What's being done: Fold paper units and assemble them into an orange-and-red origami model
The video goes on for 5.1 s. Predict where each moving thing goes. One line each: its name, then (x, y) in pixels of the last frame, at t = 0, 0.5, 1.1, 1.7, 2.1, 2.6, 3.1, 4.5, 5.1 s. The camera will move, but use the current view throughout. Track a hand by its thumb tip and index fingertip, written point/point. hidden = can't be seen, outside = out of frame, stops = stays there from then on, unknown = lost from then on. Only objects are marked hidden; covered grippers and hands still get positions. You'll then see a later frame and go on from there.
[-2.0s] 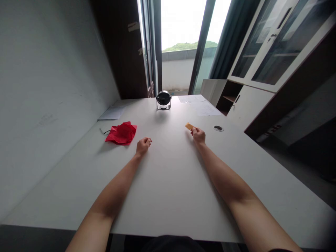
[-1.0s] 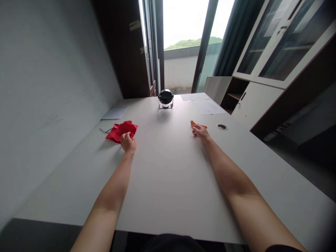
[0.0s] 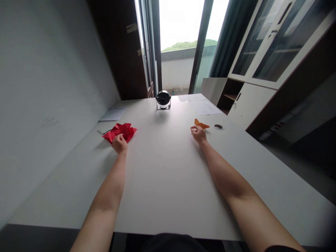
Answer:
red origami paper sheet: (122, 131) (120, 131) (121, 130) (149, 128) (158, 138) (162, 143) (159, 141) (158, 137) (159, 142)
left hand: (121, 137)/(122, 135) (121, 138)/(122, 137) (120, 137)/(120, 133) (149, 140)/(153, 138) (154, 145)/(157, 145) (156, 149)/(159, 146) (153, 145)/(157, 139) (147, 138)/(148, 136) (148, 141)/(151, 136)
right hand: (192, 130)/(191, 129) (192, 129)/(191, 130) (192, 129)/(191, 130) (193, 128)/(191, 128) (178, 131)/(175, 132) (169, 140)/(166, 139) (168, 148)/(165, 138) (168, 138)/(168, 133) (170, 137)/(168, 133)

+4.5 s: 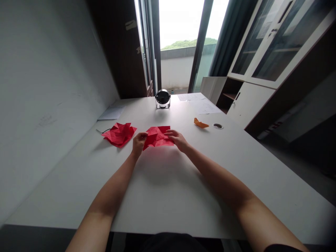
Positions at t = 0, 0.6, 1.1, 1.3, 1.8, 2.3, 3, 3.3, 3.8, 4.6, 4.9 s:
red origami paper sheet: (158, 137) (159, 142) (159, 143) (160, 143) (155, 146) (160, 143) (160, 144) (159, 144) (162, 141) (160, 146) (157, 145)
left hand: (146, 137)/(147, 135) (147, 140)/(150, 135) (149, 138)/(149, 138) (150, 139)/(149, 139) (151, 140)/(150, 141) (157, 148)/(160, 144) (158, 147)/(161, 146) (156, 147)/(157, 148) (153, 145)/(154, 140) (157, 146)/(159, 137) (156, 143)/(155, 133)
right hand: (168, 137)/(167, 133) (170, 137)/(168, 132) (170, 135)/(170, 136) (170, 135)/(170, 135) (161, 147)/(157, 145) (164, 143)/(161, 139) (164, 144)/(160, 141) (162, 145)/(160, 141) (169, 138)/(169, 133) (164, 143)/(162, 136) (162, 145)/(160, 135)

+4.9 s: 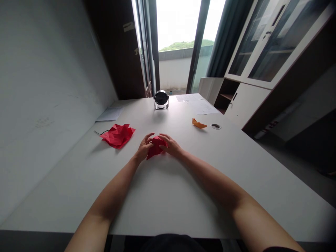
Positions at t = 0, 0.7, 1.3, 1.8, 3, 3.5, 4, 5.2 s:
left hand: (155, 144)/(154, 134) (154, 141)/(154, 143) (153, 145)/(152, 141) (159, 149)/(160, 143) (157, 148)/(158, 142) (158, 149)/(161, 144) (156, 149)/(161, 145) (152, 150)/(153, 148)
right hand: (160, 146)/(158, 136) (162, 143)/(162, 147) (166, 140)/(168, 143) (168, 140)/(167, 138) (164, 147)/(160, 143) stops

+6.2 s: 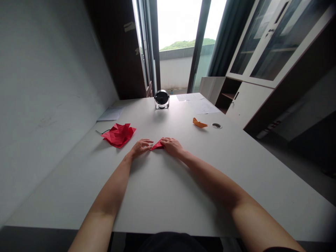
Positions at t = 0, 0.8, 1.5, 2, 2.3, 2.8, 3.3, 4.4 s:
left hand: (152, 148)/(151, 151) (159, 144)/(156, 141) (157, 143)/(156, 135) (154, 145)/(157, 137) (153, 145)/(156, 138) (154, 148)/(158, 141) (156, 151)/(158, 144) (156, 152)/(157, 145)
right hand: (164, 144)/(161, 145) (165, 140)/(164, 140) (167, 138)/(165, 137) (168, 142)/(163, 138) (166, 144)/(160, 141) (167, 147)/(162, 147) (165, 149)/(160, 147) (162, 149)/(156, 146)

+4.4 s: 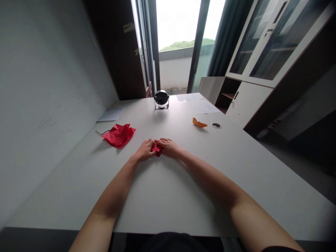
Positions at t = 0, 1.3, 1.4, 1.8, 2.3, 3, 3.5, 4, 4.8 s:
left hand: (156, 152)/(157, 145) (154, 150)/(156, 144) (154, 149)/(156, 144) (155, 150)/(157, 143) (153, 146)/(153, 144) (151, 145)/(151, 144) (151, 144)/(151, 147) (152, 145)/(150, 149) (154, 147)/(155, 145)
right hand: (161, 150)/(156, 146) (162, 149)/(156, 147) (161, 149)/(156, 145) (160, 149)/(155, 143) (160, 146)/(158, 142) (162, 146)/(160, 143) (162, 142)/(162, 146) (163, 143)/(164, 145) (162, 145)/(160, 145)

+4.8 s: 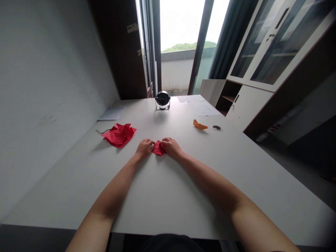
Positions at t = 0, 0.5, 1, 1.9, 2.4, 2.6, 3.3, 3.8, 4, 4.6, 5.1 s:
red origami paper sheet: (159, 148) (160, 148) (163, 148) (162, 148) (163, 149) (162, 147) (160, 141) (160, 142) (159, 141) (160, 140) (161, 137)
right hand: (162, 146)/(160, 145) (163, 145)/(162, 145) (168, 140)/(169, 141) (166, 141)/(168, 142) (164, 140)/(164, 141) (166, 137)/(165, 139) (163, 142)/(163, 142) (167, 144)/(163, 143) (166, 143)/(162, 143) (165, 142)/(164, 140) (167, 140)/(166, 139)

